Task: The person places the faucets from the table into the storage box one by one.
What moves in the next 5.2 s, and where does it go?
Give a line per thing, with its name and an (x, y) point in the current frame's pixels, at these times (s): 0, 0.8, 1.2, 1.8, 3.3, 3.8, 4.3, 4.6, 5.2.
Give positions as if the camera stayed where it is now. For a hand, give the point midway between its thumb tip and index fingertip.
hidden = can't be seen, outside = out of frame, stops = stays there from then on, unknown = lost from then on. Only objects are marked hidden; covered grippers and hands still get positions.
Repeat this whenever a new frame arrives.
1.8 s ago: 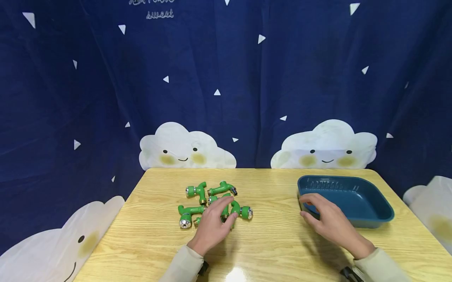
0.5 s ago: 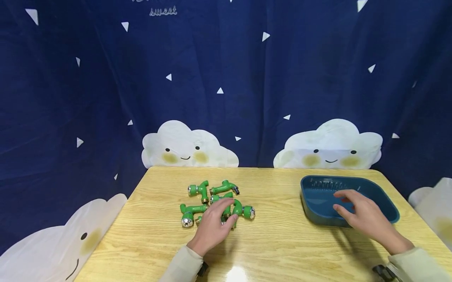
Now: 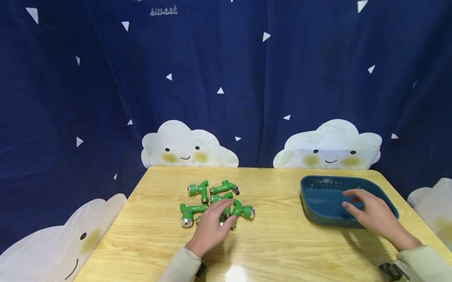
dark teal plastic storage box: (348, 201) (348, 201) (348, 201) (348, 201) hidden hidden (344, 202) (339, 202) (327, 203)
right hand: (343, 200) (355, 196) (365, 191) (377, 192) unknown

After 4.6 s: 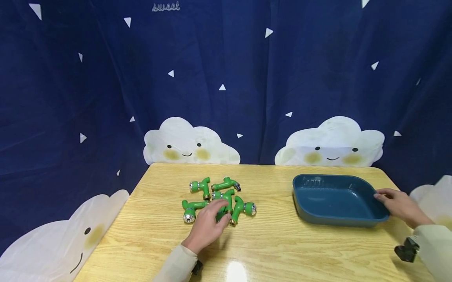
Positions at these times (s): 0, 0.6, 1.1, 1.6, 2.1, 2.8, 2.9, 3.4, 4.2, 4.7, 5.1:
dark teal plastic storage box: (340, 200) (328, 200) (315, 202) (304, 203) (296, 204) (287, 202) (285, 201) (279, 201) (273, 200) stops
right hand: (378, 193) (364, 194) (351, 195) (339, 197) (331, 199) (321, 198) (319, 198) (314, 197) (310, 194) stops

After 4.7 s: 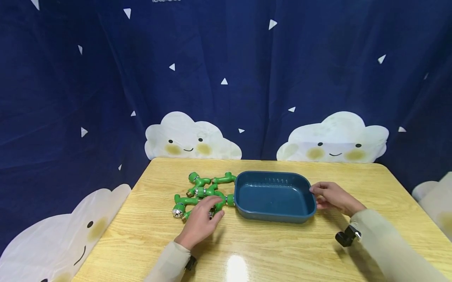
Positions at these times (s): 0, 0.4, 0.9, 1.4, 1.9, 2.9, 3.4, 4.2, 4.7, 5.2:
left hand: (225, 205) (226, 207) (226, 207) (223, 204) (217, 199) (205, 187) (199, 181) (197, 174) (207, 174) (215, 172)

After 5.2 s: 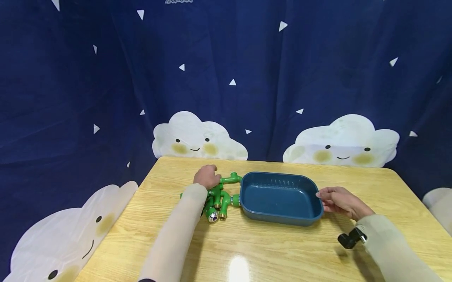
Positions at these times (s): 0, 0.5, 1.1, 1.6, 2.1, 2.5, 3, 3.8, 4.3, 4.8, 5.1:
green faucet with narrow metal nozzle: (232, 179) (232, 179) (238, 178) (235, 181) (234, 182) (234, 181) (234, 182) (235, 179) (232, 174) (227, 174) (224, 173)
left hand: (221, 172) (234, 172) (243, 178) (240, 178) (237, 181) (236, 182) (236, 182) (240, 180) (238, 175) (232, 175) (230, 175)

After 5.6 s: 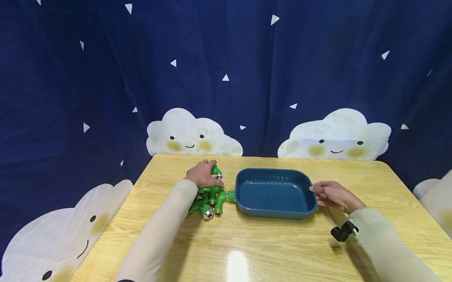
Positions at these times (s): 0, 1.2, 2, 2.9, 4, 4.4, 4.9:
green faucet with narrow metal nozzle: (215, 171) (231, 166) (244, 171) (250, 174) (265, 178) (271, 178) (274, 177)
left hand: (222, 172) (237, 168) (251, 174) (257, 177) (272, 182) (276, 181) (279, 180)

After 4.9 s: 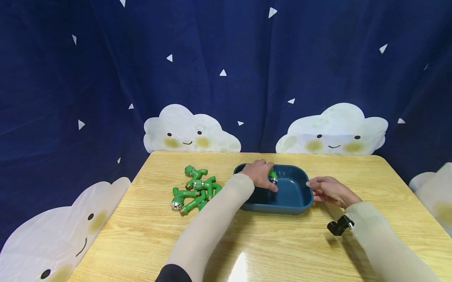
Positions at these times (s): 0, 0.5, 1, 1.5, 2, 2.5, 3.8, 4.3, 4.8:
green faucet with narrow metal nozzle: (272, 173) (277, 173) (281, 175) (288, 180) (291, 183) (293, 189) (295, 192) (294, 192) (293, 190)
left hand: (278, 176) (282, 177) (285, 179) (293, 182) (296, 185) (298, 190) (300, 195) (300, 194) (303, 186)

